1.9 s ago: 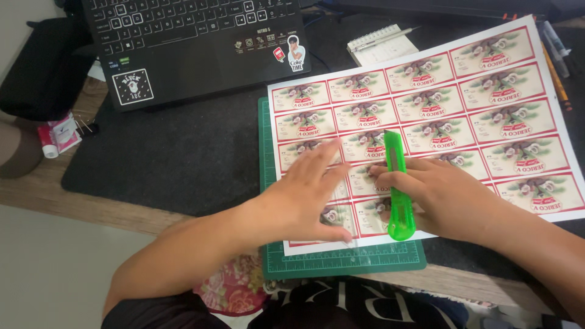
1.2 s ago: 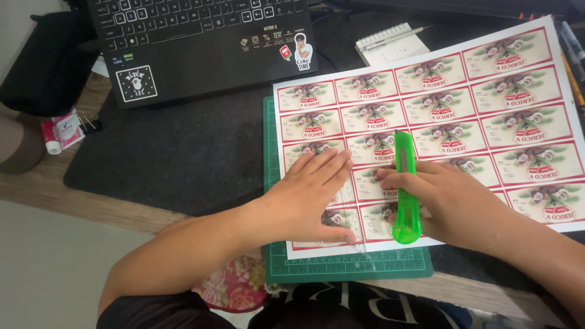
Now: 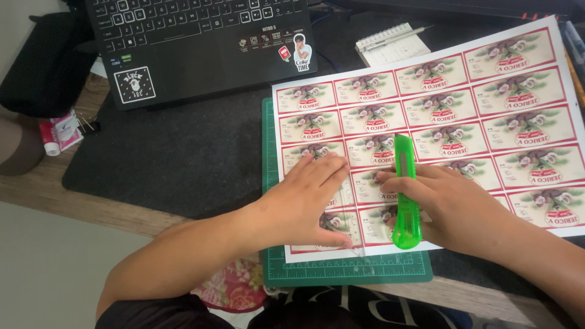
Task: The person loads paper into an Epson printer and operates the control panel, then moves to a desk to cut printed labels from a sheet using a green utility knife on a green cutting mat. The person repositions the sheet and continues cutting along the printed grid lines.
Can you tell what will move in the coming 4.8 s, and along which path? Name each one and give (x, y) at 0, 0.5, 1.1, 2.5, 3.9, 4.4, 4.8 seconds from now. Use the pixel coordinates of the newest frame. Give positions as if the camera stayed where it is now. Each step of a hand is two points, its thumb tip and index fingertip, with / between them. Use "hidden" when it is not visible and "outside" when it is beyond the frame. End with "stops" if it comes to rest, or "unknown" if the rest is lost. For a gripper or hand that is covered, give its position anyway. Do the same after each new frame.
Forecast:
green utility knife: (406, 192) (405, 192) (406, 191) (405, 192) (409, 193) (408, 195) (398, 205)
right hand: (392, 226)/(388, 190) (390, 225)/(387, 189) (392, 225)/(387, 189) (394, 226)/(387, 190) (387, 197)/(389, 172) (387, 198)/(389, 174) (377, 208)/(386, 178)

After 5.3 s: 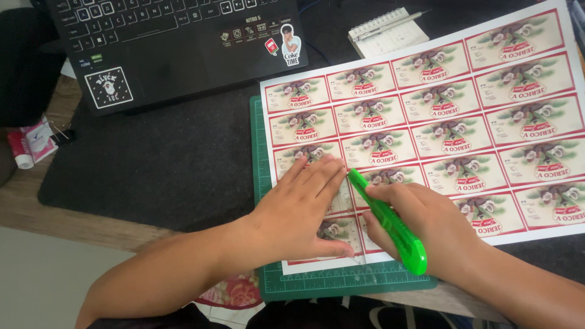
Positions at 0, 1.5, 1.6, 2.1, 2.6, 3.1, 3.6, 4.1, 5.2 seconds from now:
green utility knife: (388, 219) (392, 238) (402, 230) (422, 190) (403, 205) (399, 208) (487, 198) (423, 260) (430, 228)
right hand: (367, 220)/(375, 192) (373, 236)/(380, 210) (378, 230)/(387, 202) (396, 188)/(397, 170) (381, 207)/(388, 180) (375, 213)/(386, 182) (473, 197)/(449, 187) (401, 257)/(402, 223) (420, 256)/(416, 206)

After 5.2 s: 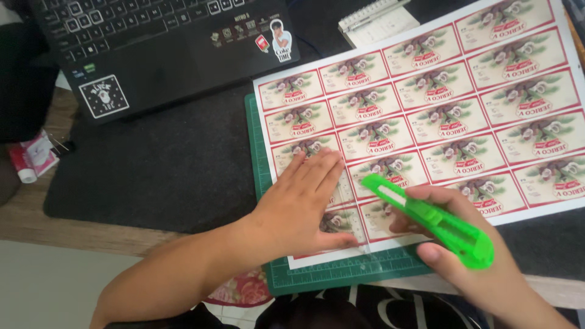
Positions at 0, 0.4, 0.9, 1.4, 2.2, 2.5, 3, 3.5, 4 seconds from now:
green utility knife: (428, 218) (417, 192) (393, 191) (399, 197) (388, 202) (389, 203) (387, 203) (377, 199) (377, 206)
right hand: (419, 247)/(413, 196) (425, 208)/(410, 168) (404, 221)/(401, 179) (409, 232)/(407, 187) (400, 232)/(392, 189) (400, 233)/(393, 188) (396, 233)/(389, 188) (392, 235)/(380, 191) (391, 243)/(378, 197)

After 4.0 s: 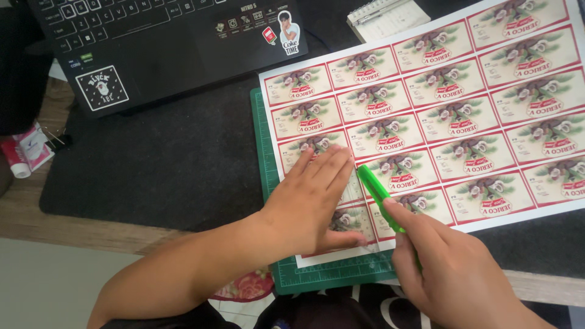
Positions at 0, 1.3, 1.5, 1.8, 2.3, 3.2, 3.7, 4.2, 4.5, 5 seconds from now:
green utility knife: (387, 208) (397, 236) (397, 238) (398, 242) (398, 244) (414, 251) (412, 249) (407, 250) (403, 253) (406, 261)
right hand: (400, 246)/(389, 199) (412, 272)/(403, 232) (414, 277)/(405, 234) (416, 284)/(405, 237) (417, 286)/(404, 240) (424, 281)/(420, 237) (423, 282)/(418, 235) (417, 286)/(413, 238) (416, 291)/(410, 242) (419, 299)/(411, 251)

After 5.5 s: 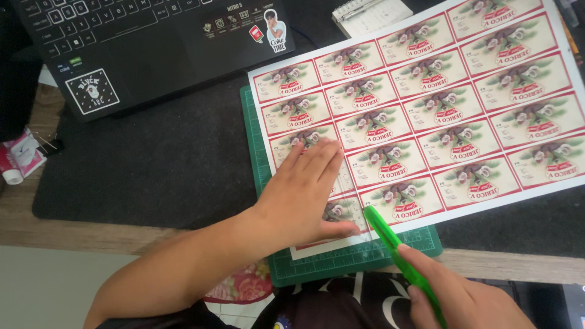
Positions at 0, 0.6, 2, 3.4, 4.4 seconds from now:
green utility knife: (403, 260) (406, 271) (410, 281) (423, 267) (411, 242)
sheet of printed labels: (409, 117) (409, 117) (409, 117) (433, 139) (429, 127)
clear plastic ruler: (346, 191) (346, 191) (346, 191) (339, 158) (340, 131)
left hand: (355, 234)/(336, 150) (355, 234)/(337, 152) (355, 234)/(335, 152) (343, 191)/(334, 123) (349, 163)/(342, 110)
right hand: (418, 296)/(406, 250) (422, 308)/(411, 261) (428, 324)/(416, 277) (432, 246)/(417, 229) (428, 229)/(405, 210)

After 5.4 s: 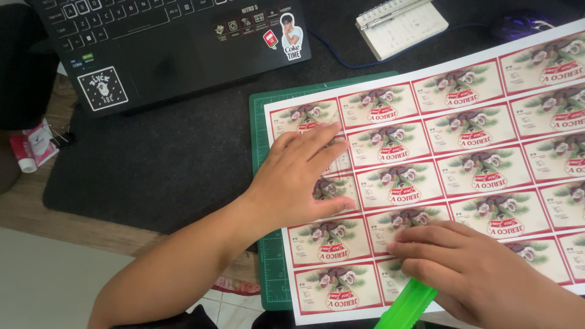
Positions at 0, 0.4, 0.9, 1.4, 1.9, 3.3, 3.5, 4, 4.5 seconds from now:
green utility knife: (411, 303) (412, 304) (412, 304) (413, 305) (413, 305) (412, 304) (411, 305) (470, 163) (478, 107)
right hand: (429, 295)/(404, 269) (430, 298)/(404, 269) (428, 298)/(404, 270) (430, 299)/(406, 271) (430, 299)/(407, 271) (429, 300)/(406, 270) (428, 298)/(405, 269) (491, 212)/(485, 178) (462, 110)/(454, 109)

